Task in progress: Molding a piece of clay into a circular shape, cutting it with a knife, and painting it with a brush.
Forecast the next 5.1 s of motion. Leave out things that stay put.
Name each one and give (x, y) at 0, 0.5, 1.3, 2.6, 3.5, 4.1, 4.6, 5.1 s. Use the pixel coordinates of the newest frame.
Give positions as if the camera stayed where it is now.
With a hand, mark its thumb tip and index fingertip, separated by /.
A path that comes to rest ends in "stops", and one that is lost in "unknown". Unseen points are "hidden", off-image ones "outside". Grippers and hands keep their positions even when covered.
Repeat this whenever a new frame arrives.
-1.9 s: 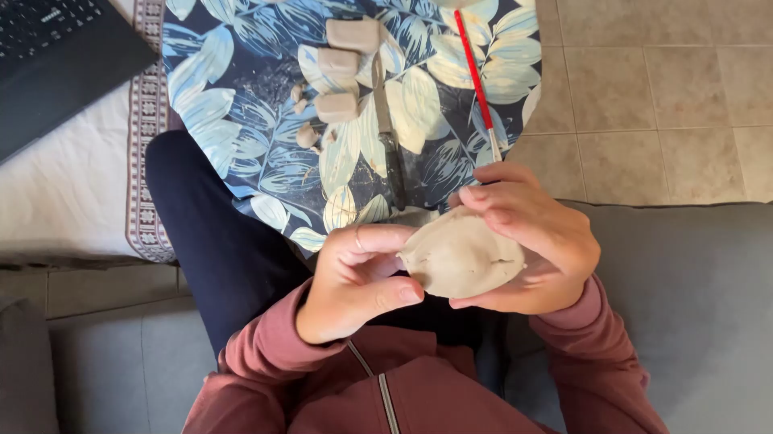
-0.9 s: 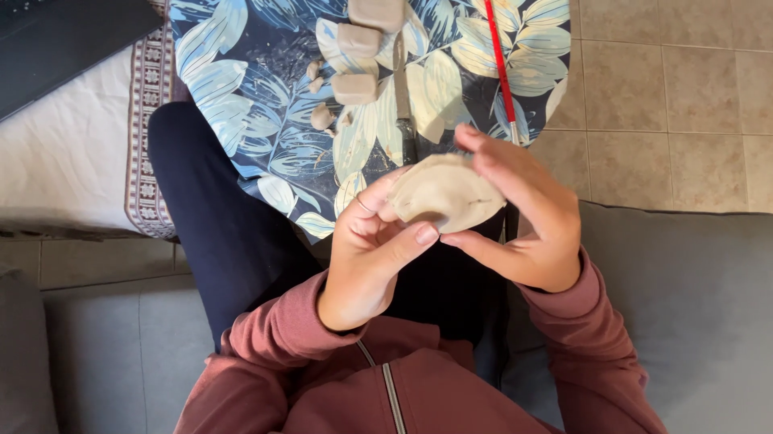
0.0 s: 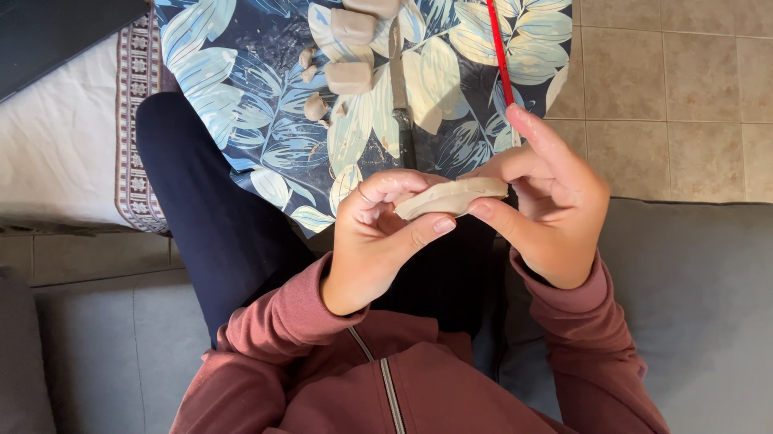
round beige clay disc: (451, 197) (434, 181) (272, 87) (303, 97) (387, 126) (365, 117) (354, 116) (411, 158)
left hand: (445, 232)/(429, 188) (435, 209)/(416, 141) (239, 118)/(249, 70) (269, 116)/(285, 73) (371, 152)/(377, 97) (358, 149)/(351, 93) (346, 140)/(342, 89) (405, 181)/(410, 128)
right hand: (474, 208)/(511, 115) (540, 199)/(519, 107) (357, 134)/(346, 118) (399, 182)/(379, 165) (445, 164)/(432, 116) (425, 164)/(412, 135) (396, 186)/(397, 182) (441, 154)/(443, 146)

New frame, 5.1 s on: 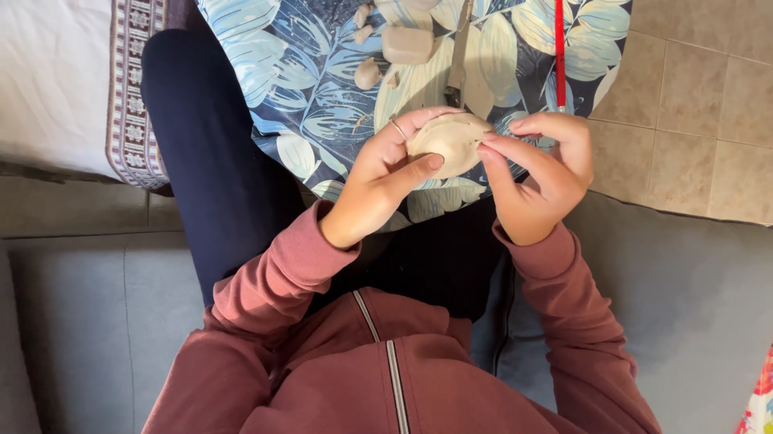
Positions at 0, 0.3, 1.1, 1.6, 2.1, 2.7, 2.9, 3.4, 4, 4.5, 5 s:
round beige clay disc: (449, 143) (451, 150) (449, 147) (451, 153) (454, 157) (385, 96) (342, 68) (352, 72) (358, 74) stops
left hand: (438, 168)/(454, 111) (440, 172)/(458, 120) (436, 170)/(454, 118) (440, 175)/(457, 124) (441, 177)/(464, 129) (375, 129)/(370, 55) (325, 100)/(317, 27) (339, 99)/(334, 30) (345, 103)/(341, 32) stops
right hand: (480, 144)/(488, 138) (470, 154)/(489, 140) (466, 155)/(479, 125) (484, 158)/(480, 125) (483, 164)/(479, 134) (463, 150)/(480, 141) (454, 160)/(480, 159) (528, 136)/(524, 137) (548, 137)/(553, 139) (567, 134)/(565, 137) (572, 136)/(574, 123)

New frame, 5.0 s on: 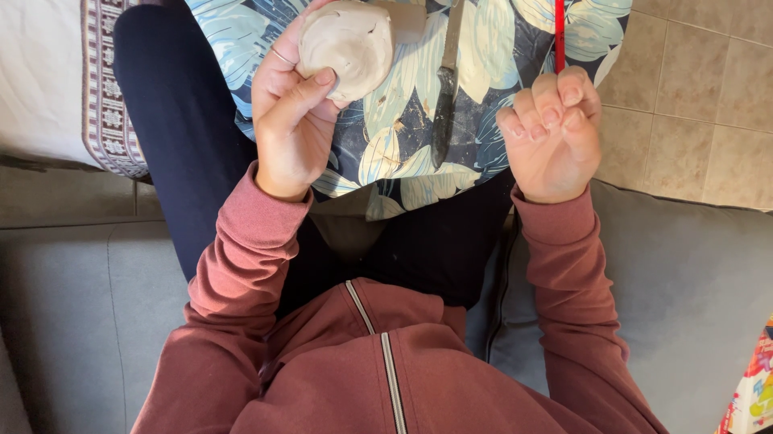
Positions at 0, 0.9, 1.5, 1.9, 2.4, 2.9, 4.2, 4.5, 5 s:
round beige clay disc: (345, 51) (345, 51) (359, 59) (414, 98) (398, 86) (431, 107) (452, 125) (443, 126) (435, 112)
left hand: (331, 83)/(325, 6) (328, 83)/(324, 7) (362, 91)/(347, 13) (409, 132)/(416, 59) (372, 117)/(381, 49) (337, 109)/(429, 65) (438, 155)/(443, 109) (426, 133)/(418, 122) (435, 148)/(426, 90)
right hand: (570, 117)/(574, 103) (577, 100)/(563, 95) (455, 123)/(455, 78) (428, 154)/(431, 92) (398, 194)/(402, 126) (425, 174)/(419, 107) (477, 125)/(485, 107) (478, 124)/(475, 110) (456, 134)/(464, 107)

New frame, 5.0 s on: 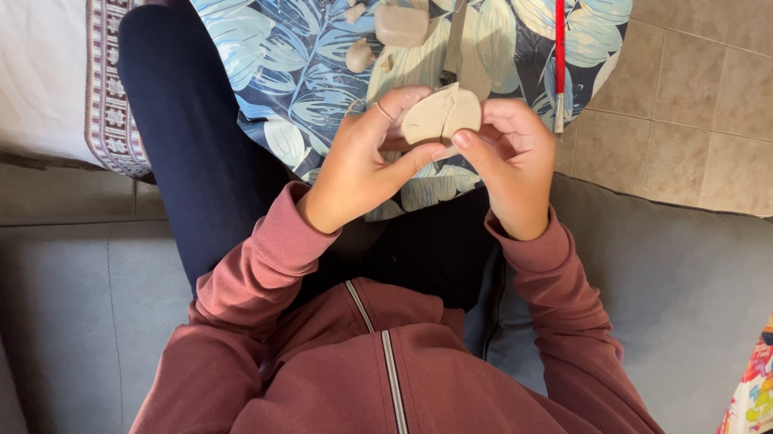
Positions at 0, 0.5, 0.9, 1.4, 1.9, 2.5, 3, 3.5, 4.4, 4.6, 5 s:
round beige clay disc: (441, 118) (437, 126) (451, 122) (397, 87) (382, 59) (351, 49) (339, 44) (337, 42) (336, 38) (335, 38) (346, 43)
black-handled knife: (451, 68) (451, 68) (451, 68) (451, 68) (481, 82) (482, 105) (435, 137) (422, 132) (428, 131) (427, 133) (435, 134)
left hand: (440, 154)/(433, 96) (429, 151)/(432, 108) (442, 164)/(439, 86) (384, 124)/(395, 63) (367, 98)/(377, 38) (299, 73)/(335, 28) (303, 69)/(326, 10) (302, 64)/outside (291, 58)/(320, 6) (292, 60)/(317, 9) (314, 70)/outside
right hand: (461, 140)/(469, 113) (446, 145)/(457, 120) (464, 141)/(470, 111) (456, 126)/(448, 91) (479, 134)/(485, 86) (491, 157)/(481, 100) (455, 181)/(438, 119) (450, 175)/(427, 124) (454, 169)/(430, 118) (455, 170)/(430, 118) (463, 174)/(439, 121)

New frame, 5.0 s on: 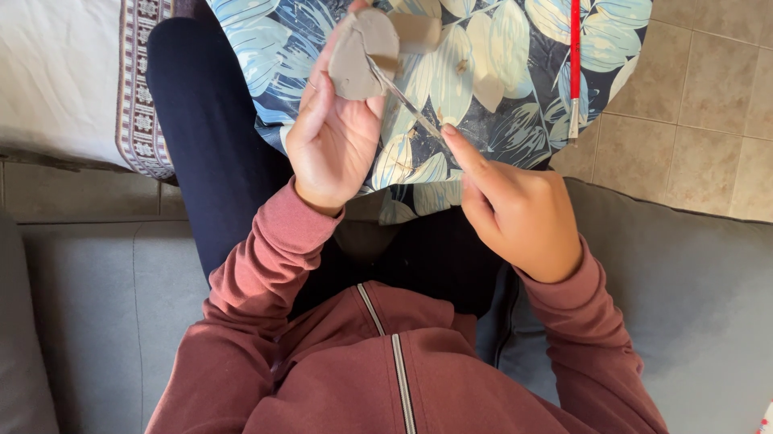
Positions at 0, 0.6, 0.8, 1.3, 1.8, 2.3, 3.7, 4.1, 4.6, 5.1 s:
round beige clay disc: (364, 54) (375, 61) (376, 62) (364, 65) (386, 223) (385, 267) (393, 205) (387, 204) (342, 109) (225, 92)
black-handled knife: (444, 141) (453, 141) (455, 141) (440, 142) hidden hidden (461, 190) (479, 185) (440, 159) (404, 135)
left hand: (332, 80)/(355, 12) (347, 83)/(374, 27) (348, 83)/(375, 26) (321, 78)/(361, 8) (396, 286)/(392, 197) (397, 332)/(394, 252) (330, 210)/(418, 131) (364, 210)/(421, 147) (274, 108)/(351, 49) (199, 102)/(200, 21)
right hand: (476, 180)/(452, 128) (486, 184)/(461, 132) (486, 184)/(462, 129) (474, 188)/(452, 139) (438, 197)/(436, 188) (464, 199)/(459, 185) (486, 200)/(440, 202) (504, 197)/(463, 191) (525, 120)/(504, 94) (400, 145)/(407, 116)

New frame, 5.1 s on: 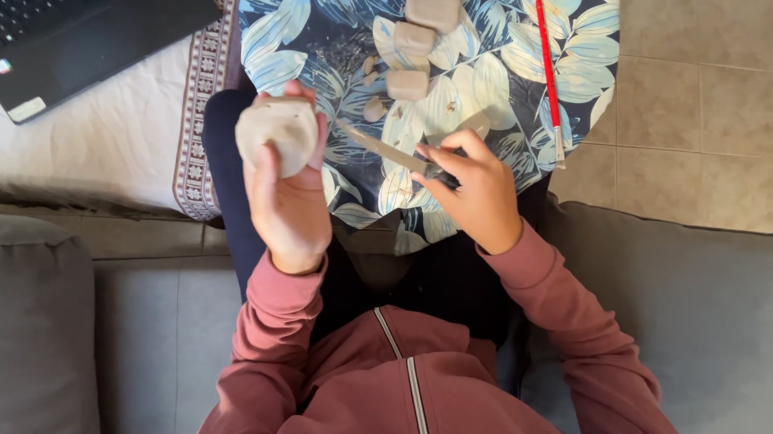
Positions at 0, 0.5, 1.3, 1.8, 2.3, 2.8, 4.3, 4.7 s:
round beige clay disc: (278, 136) (313, 142) (284, 133) (335, 145) (422, 155) (415, 162) (416, 169) (416, 169)
black-handled knife: (417, 165) (468, 132) (425, 183) (508, 121) (520, 104) (543, 110) (520, 212) (519, 217)
left hand: (260, 142)/(263, 91) (300, 141)/(303, 105) (269, 138)/(282, 99) (327, 149)/(337, 115) (436, 161)/(422, 118) (425, 178)/(423, 159) (430, 179)/(412, 155) (430, 178)/(412, 154)
right hand: (414, 174)/(417, 150) (446, 152)/(458, 131) (444, 187)/(413, 171) (477, 134)/(468, 132) (485, 127)/(496, 114) (556, 123)/(532, 104) (506, 189)/(508, 200) (507, 189)/(509, 201)

